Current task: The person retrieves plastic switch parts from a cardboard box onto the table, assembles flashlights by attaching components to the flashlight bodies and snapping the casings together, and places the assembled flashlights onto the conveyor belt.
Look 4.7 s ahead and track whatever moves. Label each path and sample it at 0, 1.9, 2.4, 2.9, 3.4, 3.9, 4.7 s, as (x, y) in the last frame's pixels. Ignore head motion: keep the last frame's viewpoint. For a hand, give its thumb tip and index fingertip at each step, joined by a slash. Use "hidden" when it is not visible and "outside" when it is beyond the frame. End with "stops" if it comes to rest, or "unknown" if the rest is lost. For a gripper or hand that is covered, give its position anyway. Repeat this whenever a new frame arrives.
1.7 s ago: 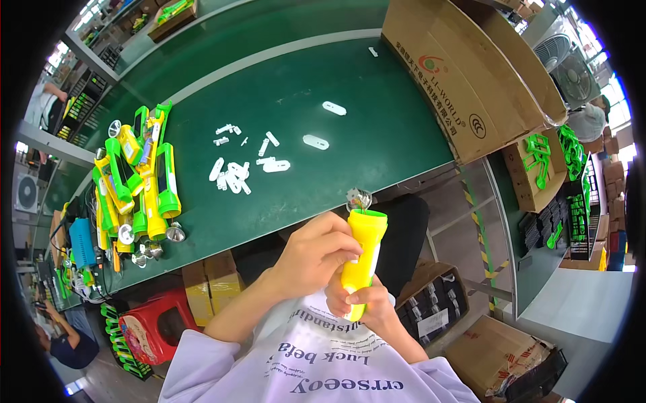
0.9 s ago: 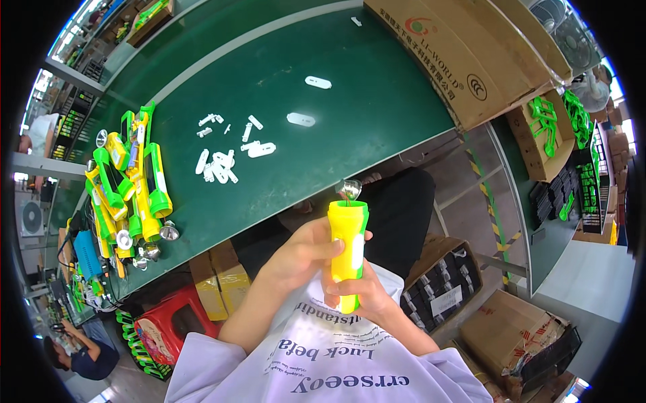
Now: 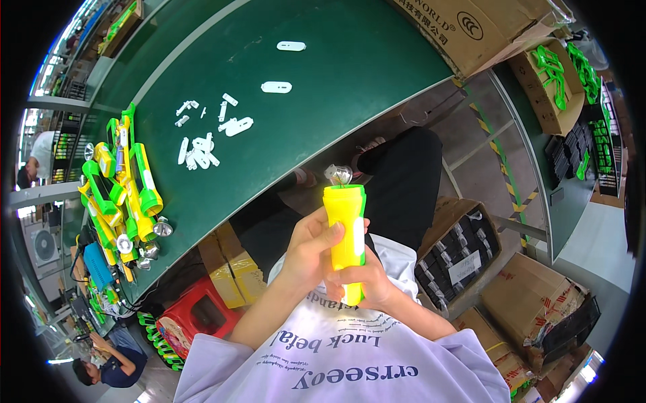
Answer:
yellow and green flashlight: (347, 242) (262, 123) (136, 52) (133, 59) stops
left hand: (341, 223)/(355, 209) (246, 179)/(228, 150) (146, 44)/(141, 64) (174, 8)/(164, 11) outside outside outside
right hand: (334, 276)/(328, 258) (330, 123)/(318, 67) (354, 60)/(368, 36) (351, 60)/(365, 38) (347, 67)/(363, 46) (344, 68)/(362, 50) (354, 52)/(367, 31)

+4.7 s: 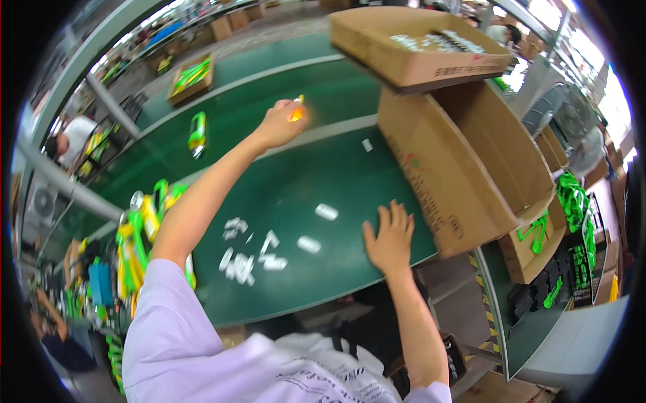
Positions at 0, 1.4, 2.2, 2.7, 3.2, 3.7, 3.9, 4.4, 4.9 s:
yellow and green flashlight: (296, 110) (349, 308) (378, 308) (384, 325) (377, 308) (370, 319) (367, 323) (361, 332) (360, 324)
handful of white plastic switch parts: (450, 196) (450, 196) (450, 196) (450, 196) (450, 196) (450, 196) (450, 196) (450, 196) (455, 214)
left hand: (305, 122)/(302, 116) (335, 334)/(335, 314) (360, 339)/(369, 319) (507, 166)/(503, 163) (424, 130)/(417, 125) (442, 205)/(422, 173) (431, 238)/(435, 202) (419, 206)/(424, 165) (440, 221)/(423, 178)
right hand: (370, 224)/(384, 208) (370, 309)/(355, 295) (403, 307)/(381, 295) (407, 323)/(381, 314) (402, 289)/(385, 282) (385, 323)/(369, 322) (383, 325)/(367, 324) (384, 315)/(371, 313) (383, 313)/(372, 311)

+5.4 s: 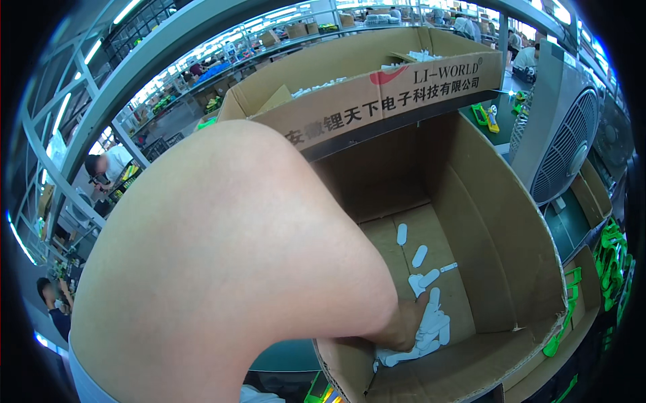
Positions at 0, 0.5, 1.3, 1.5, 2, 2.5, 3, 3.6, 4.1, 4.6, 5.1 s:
yellow and green flashlight: (323, 391) (326, 388) (333, 380) (335, 377) (336, 394) (304, 397) (292, 401) (255, 398) (248, 393) stops
handful of white plastic switch parts: (424, 330) (436, 337) (410, 336) (445, 323) (108, 274) (184, 310) (172, 308) stops
left hand: (403, 350)/(421, 304) (410, 351)/(439, 326) (412, 339)/(427, 321) (439, 309)/(456, 282) (151, 261)/(161, 231) (188, 305)/(192, 292) (170, 294)/(168, 279) (231, 392)/(251, 376) outside/(239, 375) outside/(242, 380) outside/(244, 379)
right hand: outside (318, 393)/(313, 388) (343, 374)/(335, 369) (352, 378)/(338, 374) (356, 395)/(336, 382) (324, 401)/(302, 388) outside/(299, 390) outside/(267, 387) (259, 392)/(256, 382) (256, 393)/(255, 382) unknown

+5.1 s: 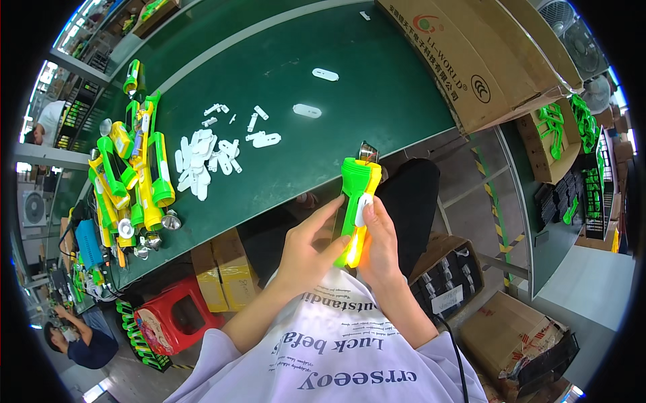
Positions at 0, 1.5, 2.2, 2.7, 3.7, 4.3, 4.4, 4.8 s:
yellow and green flashlight: (356, 212) (365, 214) (363, 216) (371, 222) stops
left hand: (346, 242)/(340, 198) (358, 231)/(357, 210) (221, 161)/(218, 155) (237, 142)/(228, 137) (209, 148)/(203, 143) (210, 142)/(210, 130) (209, 144)/(212, 130) (209, 152)/(213, 135)

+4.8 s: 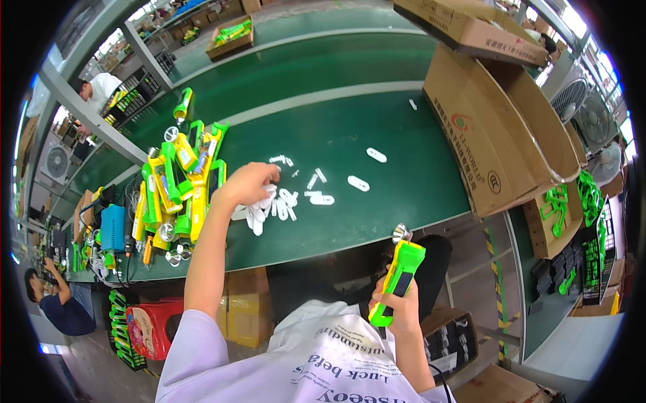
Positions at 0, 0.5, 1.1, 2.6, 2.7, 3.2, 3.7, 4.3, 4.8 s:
yellow and green flashlight: (396, 283) (392, 283) (387, 288) (386, 291) (386, 290) (387, 287) (384, 292) (374, 292) (385, 292)
white oval plastic cover: hidden (321, 218) (375, 280) (379, 282) (379, 280) hidden hidden (377, 290) hidden
left hand: (266, 194)/(271, 181) (324, 231)/(326, 213) (377, 290)/(377, 272) (391, 284)/(383, 275) (391, 285)/(382, 276) (405, 288)/(382, 269) (398, 298)/(382, 275) (373, 290)/(377, 258) (340, 242)/(339, 230)
right hand: (377, 298)/(388, 267) (371, 301)/(383, 267) (366, 306)/(376, 274) (362, 307)/(376, 276) (362, 307)/(376, 275) (363, 304)/(377, 280) (363, 303)/(375, 286) (361, 313)/(358, 285) (374, 315)/(372, 288)

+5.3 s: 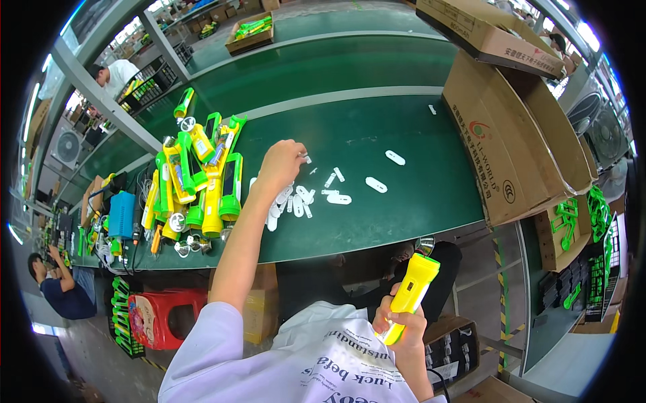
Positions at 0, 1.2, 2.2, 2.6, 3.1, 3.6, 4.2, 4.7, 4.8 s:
yellow and green flashlight: (409, 296) (399, 296) (392, 294) (387, 296) (389, 299) (388, 301) stops
small white switch button: (305, 156) (397, 290) (387, 284) hidden hidden hidden hidden hidden hidden
left hand: (302, 158)/(302, 156) (395, 291)/(395, 286) (385, 283)/(380, 277) (389, 286)/(402, 270) (396, 285)/(401, 275) (396, 288)/(401, 276) (393, 289)/(401, 272) (389, 293)/(399, 272) (389, 293)/(399, 272)
right hand: (394, 318)/(395, 291) (383, 320)/(379, 299) (374, 315)/(373, 300) (366, 317)/(368, 303) (371, 319)/(370, 304) (372, 322)/(370, 302) (370, 325)/(369, 300) (369, 325)/(368, 315) (368, 325)/(368, 314)

